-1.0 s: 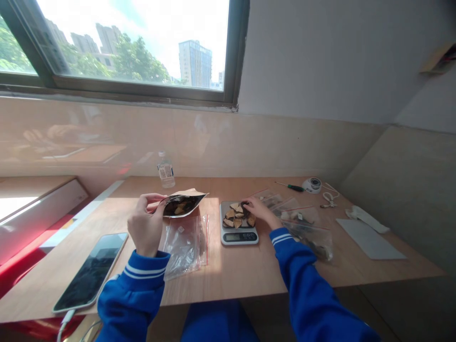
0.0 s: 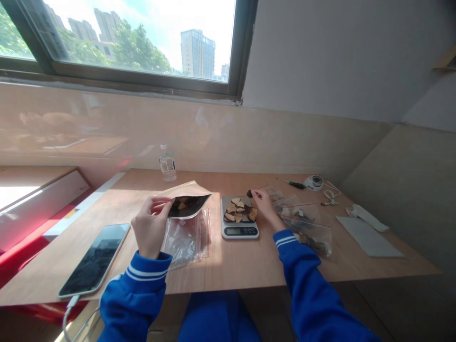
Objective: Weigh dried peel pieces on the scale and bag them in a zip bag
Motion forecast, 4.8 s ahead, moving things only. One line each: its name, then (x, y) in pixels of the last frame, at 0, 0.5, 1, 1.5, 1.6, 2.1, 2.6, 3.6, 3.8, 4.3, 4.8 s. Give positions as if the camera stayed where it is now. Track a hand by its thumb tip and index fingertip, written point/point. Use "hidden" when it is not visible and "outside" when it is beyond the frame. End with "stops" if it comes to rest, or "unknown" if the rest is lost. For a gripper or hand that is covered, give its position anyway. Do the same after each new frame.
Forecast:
dark dried peel piece: hidden hidden hidden hidden hidden (263, 216) (272, 218) hidden hidden hidden hidden
left hand: (172, 201)/(168, 200) (178, 203)/(175, 202) (183, 213)/(182, 212) (186, 215)/(185, 215) (186, 214)/(185, 214) (207, 215)/(208, 208) (243, 212)/(242, 210) (251, 231)/(248, 228) (267, 242)/(265, 236) (267, 243)/(265, 238) unknown
right hand: (252, 191)/(249, 193) (236, 202)/(227, 201) unknown

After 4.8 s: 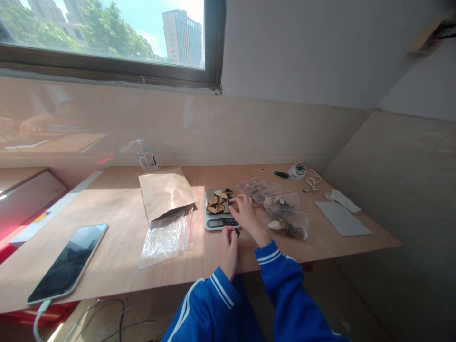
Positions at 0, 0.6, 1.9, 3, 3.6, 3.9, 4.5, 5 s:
dark dried peel piece: hidden (240, 233) (262, 232) stops
tan dried peel piece: hidden hidden hidden hidden hidden (230, 198) (248, 198) hidden
right hand: (233, 207)/(231, 203) (231, 204)/(228, 201) (266, 235)/(268, 230) (231, 206)/(230, 203) (230, 204)/(228, 201) (232, 203)/(226, 197) (249, 199)/(247, 193) (244, 212)/(240, 203)

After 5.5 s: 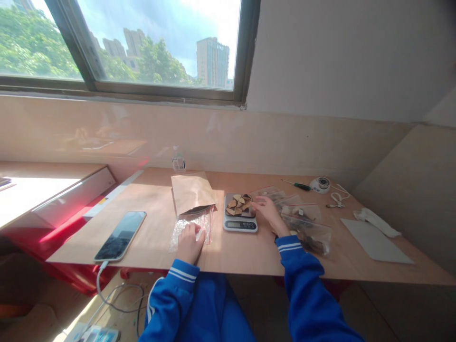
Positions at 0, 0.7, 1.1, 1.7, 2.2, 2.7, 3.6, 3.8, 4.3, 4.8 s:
dark dried peel piece: (278, 240) (279, 242) (262, 215) (250, 222) (250, 221) (259, 220) hidden hidden hidden hidden
left hand: (202, 231)/(200, 231) (202, 231)/(200, 232) (202, 231)/(200, 232) (202, 231)/(200, 232) (202, 231)/(200, 232) (203, 231)/(200, 231) (203, 231)/(200, 232) (202, 231)/(200, 232) (202, 232)/(200, 234) (199, 236)/(195, 241)
right hand: (255, 203)/(257, 198) (276, 243)/(272, 243) (262, 216)/(259, 215) (268, 232)/(263, 230) (252, 223)/(254, 222) (259, 219)/(260, 219) (263, 212)/(260, 212) (258, 217)/(253, 215) (272, 232)/(265, 229) (272, 236)/(265, 233)

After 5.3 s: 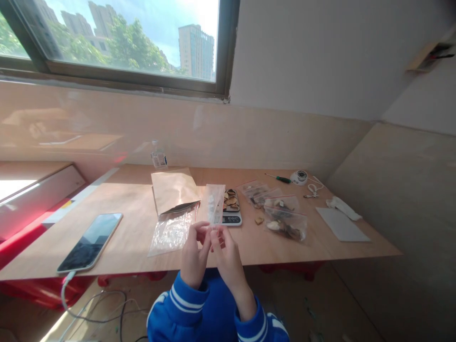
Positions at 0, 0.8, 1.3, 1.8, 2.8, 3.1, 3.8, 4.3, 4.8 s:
clear zip bag with red seal: (215, 206) (171, 221) (172, 212) (166, 218) (189, 216) (184, 221) (205, 207) (207, 210) (211, 214)
bunch of dried peel pieces: (230, 200) (230, 200) (230, 200) (230, 200) (230, 200) (230, 200) (230, 200) (223, 199) (219, 197)
tan dried peel piece: (259, 219) (259, 219) (258, 222) (219, 185) hidden hidden hidden hidden hidden
left hand: (211, 232)/(208, 226) (157, 222)/(155, 217) (160, 214)/(158, 212) (153, 218)/(153, 215) (182, 223)/(181, 221) (167, 221)/(165, 223) (200, 211)/(198, 215) (203, 213)/(201, 219) (208, 215)/(206, 222)
right hand: (212, 233)/(209, 232) (242, 223)/(237, 225) (259, 223)/(256, 219) (223, 187)/(220, 184) (194, 224)/(192, 233) (195, 236)/(197, 255) (238, 208)/(235, 197) (234, 202)/(229, 200) (217, 199)/(213, 206)

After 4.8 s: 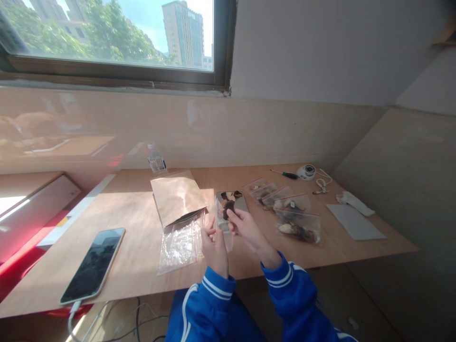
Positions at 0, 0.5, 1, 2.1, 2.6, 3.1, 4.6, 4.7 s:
clear zip bag with red seal: (220, 225) (213, 225) (214, 226) (213, 223) stops
bunch of dried peel pieces: (229, 207) (224, 207) (232, 200) (213, 222) (208, 225) (209, 224) (213, 221) (213, 223)
dark dried peel piece: hidden hidden hidden (225, 248) (221, 250) (224, 216) hidden hidden
left hand: (218, 227)/(216, 235) (207, 225)/(205, 235) (207, 226)/(205, 234) (208, 224)/(208, 230) (200, 223)/(199, 229) (201, 223)/(200, 227) (200, 217)/(197, 223) (199, 217)/(197, 224)
right hand: (227, 211)/(222, 217) (225, 208)/(225, 201) (231, 208)/(229, 206) (216, 203)/(213, 200) (220, 253)/(213, 241) (223, 220)/(225, 214) (225, 197)/(223, 194) (224, 204)/(222, 200)

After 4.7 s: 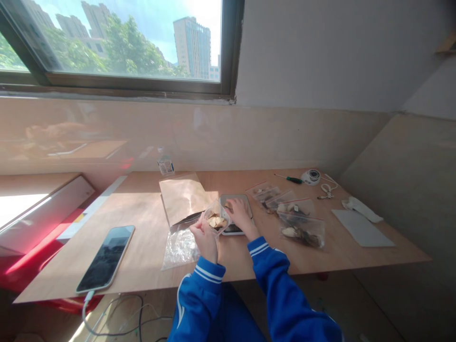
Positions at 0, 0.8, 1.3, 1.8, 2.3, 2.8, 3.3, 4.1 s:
clear zip bag with red seal: (216, 221) (215, 221) (224, 226) (233, 231) (231, 234) (237, 232) stops
bunch of dried peel pieces: (217, 222) (216, 222) (224, 227) (232, 233) (231, 238) (236, 234) stops
left hand: (205, 216)/(202, 223) (204, 216)/(201, 222) (219, 223)/(215, 220) (218, 218)/(215, 211) (212, 219)/(217, 219) (219, 221)/(221, 220) (218, 220)/(218, 220) (223, 223)/(223, 221)
right hand: (229, 205)/(227, 201) (229, 212)/(229, 207) (235, 223)/(233, 215) (253, 221)/(245, 220) (255, 223)/(248, 220) (260, 223)/(253, 218) (260, 220)/(256, 218) (260, 221)/(258, 220)

